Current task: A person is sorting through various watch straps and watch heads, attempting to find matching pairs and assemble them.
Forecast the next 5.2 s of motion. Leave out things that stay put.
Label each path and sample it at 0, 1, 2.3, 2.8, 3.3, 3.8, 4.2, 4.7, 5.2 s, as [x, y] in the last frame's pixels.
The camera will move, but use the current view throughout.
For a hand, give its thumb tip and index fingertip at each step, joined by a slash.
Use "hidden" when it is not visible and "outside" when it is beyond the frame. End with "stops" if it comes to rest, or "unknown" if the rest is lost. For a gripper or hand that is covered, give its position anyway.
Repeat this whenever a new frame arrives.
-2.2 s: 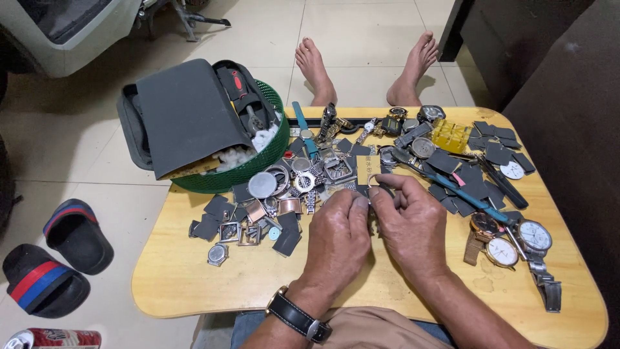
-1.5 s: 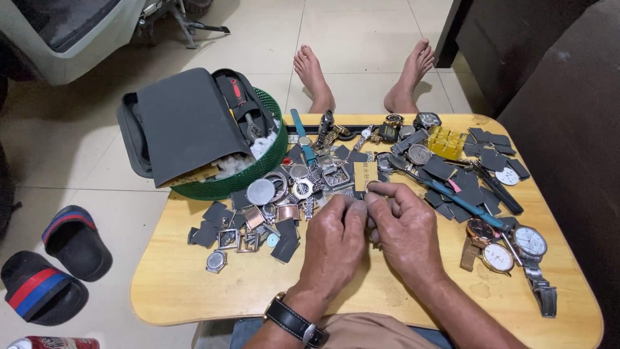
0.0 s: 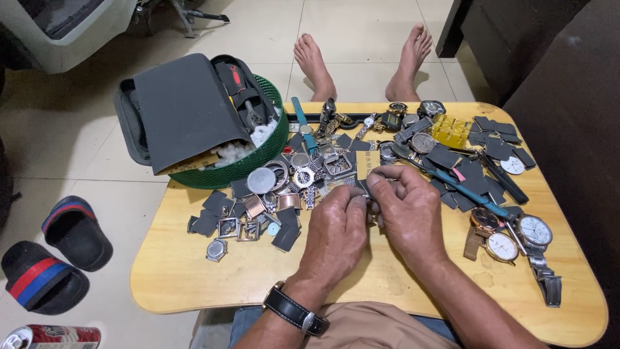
left hand: [354, 199]/[370, 201] [352, 198]/[370, 200] [362, 202]/[369, 206] [353, 197]/[370, 199] [351, 199]/[356, 187] [361, 203]/[357, 196] [350, 199]/[353, 187] [350, 196]/[370, 202] [352, 194]/[367, 197]
right hand: [374, 177]/[374, 171] [374, 185]/[374, 179] [375, 184]/[376, 176] [378, 180]/[378, 174] [370, 188]/[371, 184] [372, 188]/[370, 183] [369, 191]/[371, 183] [376, 179]/[375, 174] [372, 184]/[371, 180]

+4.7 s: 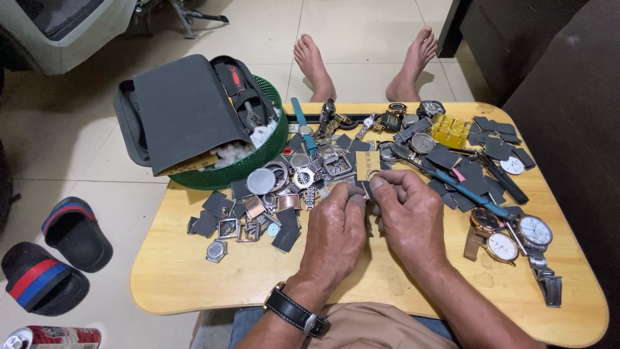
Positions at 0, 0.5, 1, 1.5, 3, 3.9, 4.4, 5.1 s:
left hand: [351, 199]/[371, 204] [353, 196]/[368, 200] [353, 197]/[371, 201] [351, 196]/[370, 202] [360, 202]/[365, 207] [356, 198]/[370, 202] [357, 197]/[372, 204] [365, 206]/[370, 209]

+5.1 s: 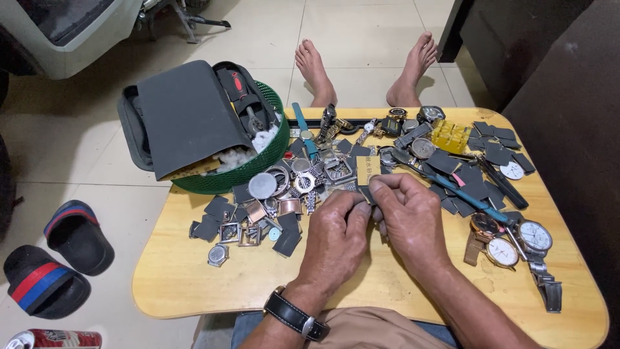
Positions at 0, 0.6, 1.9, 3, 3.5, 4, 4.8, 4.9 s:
left hand: [365, 209]/[370, 212] [361, 207]/[368, 210] [356, 202]/[369, 201] [352, 203]/[369, 211] [358, 207]/[363, 218] [358, 205]/[365, 215] [349, 201]/[366, 208] [352, 202]/[369, 208]

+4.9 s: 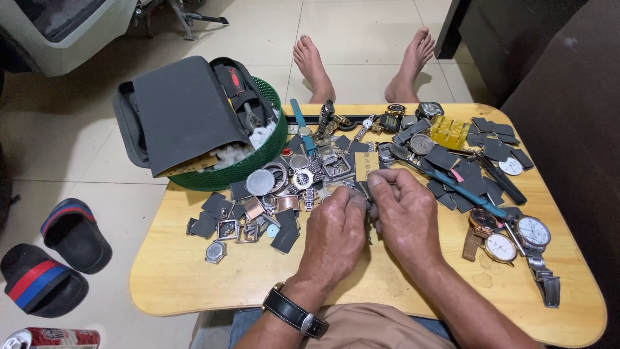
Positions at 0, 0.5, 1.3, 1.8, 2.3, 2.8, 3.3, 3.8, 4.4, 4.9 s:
left hand: [350, 199]/[367, 205] [344, 195]/[362, 202] [351, 199]/[366, 208] [346, 197]/[364, 206] [355, 200]/[359, 214] [361, 203]/[364, 215] [361, 203]/[363, 214] [361, 204]/[361, 216] [348, 199]/[365, 207] [354, 195]/[368, 206]
right hand: [375, 178]/[368, 176] [373, 186]/[364, 182] [372, 180]/[366, 173] [371, 183]/[365, 176] [371, 191]/[369, 185] [372, 185]/[370, 178] [373, 186]/[372, 179] [374, 191]/[372, 185] [374, 182]/[371, 179] [380, 184]/[375, 179]

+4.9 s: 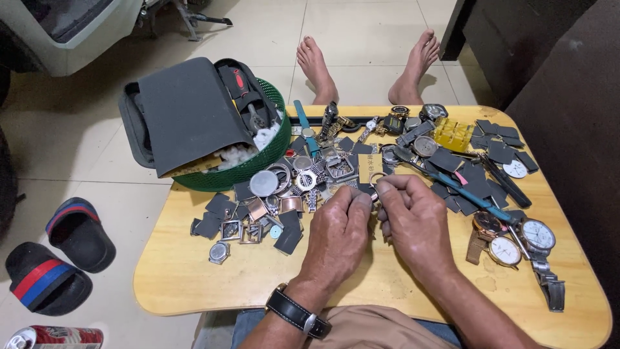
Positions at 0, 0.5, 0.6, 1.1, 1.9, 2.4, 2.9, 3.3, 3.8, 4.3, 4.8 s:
small silver metal watch part: [374, 198] [371, 205] [371, 202] [374, 209] [376, 209] [374, 212] [375, 209] [373, 208] [373, 209] [373, 203] [376, 204]
left hand: [359, 197]/[372, 209] [362, 202]/[375, 204] [365, 206]/[375, 205] [361, 206]/[377, 212] [362, 207]/[379, 210] [360, 206]/[376, 205] [368, 213]/[369, 225] [367, 210]/[372, 219] [366, 207]/[369, 218] [369, 204]/[371, 219] [371, 207]/[375, 219]

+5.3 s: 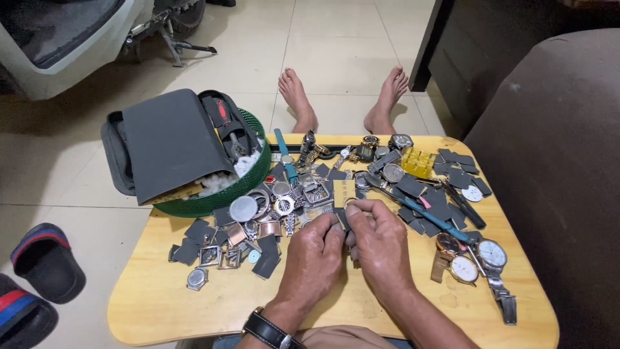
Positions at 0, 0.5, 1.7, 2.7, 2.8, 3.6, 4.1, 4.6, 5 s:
left hand: [341, 231]/[341, 245] [338, 229]/[350, 230] [339, 228]/[349, 231] [342, 230]/[347, 238] [340, 228]/[348, 234] [344, 232]/[347, 239] stops
right hand: [349, 213]/[346, 208] [349, 216]/[345, 209] [358, 207]/[358, 210] stops

